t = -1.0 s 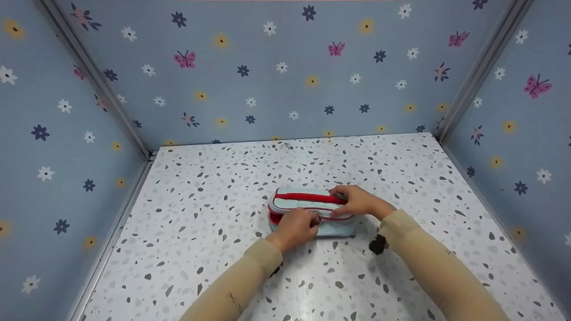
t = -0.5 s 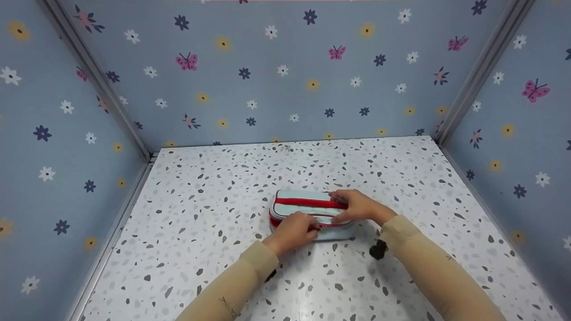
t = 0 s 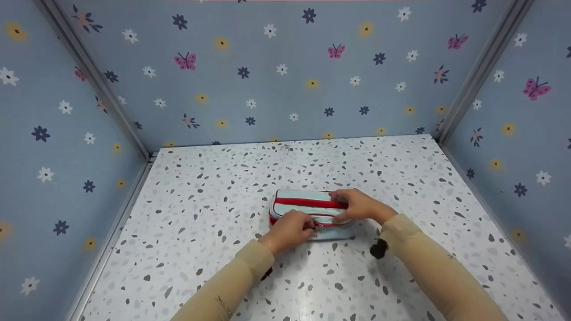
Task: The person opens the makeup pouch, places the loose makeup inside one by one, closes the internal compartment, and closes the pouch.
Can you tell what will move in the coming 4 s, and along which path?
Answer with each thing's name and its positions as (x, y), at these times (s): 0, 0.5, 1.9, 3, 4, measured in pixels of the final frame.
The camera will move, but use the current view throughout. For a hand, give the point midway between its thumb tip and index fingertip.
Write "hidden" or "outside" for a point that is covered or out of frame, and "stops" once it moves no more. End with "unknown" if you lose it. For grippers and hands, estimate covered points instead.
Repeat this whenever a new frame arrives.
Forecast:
left hand: (307, 227) (299, 227) (268, 225) (255, 214) (258, 215)
right hand: (325, 208) (324, 207) (325, 208) (328, 213) (299, 216)

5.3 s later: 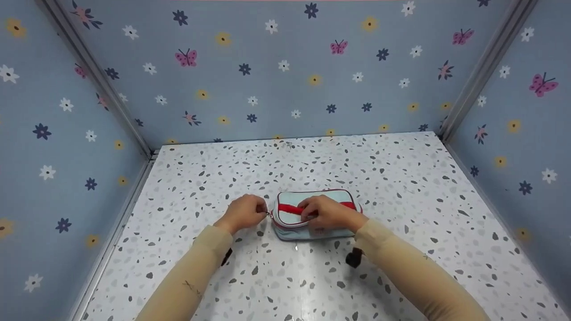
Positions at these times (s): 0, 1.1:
left hand: (259, 210) (265, 197)

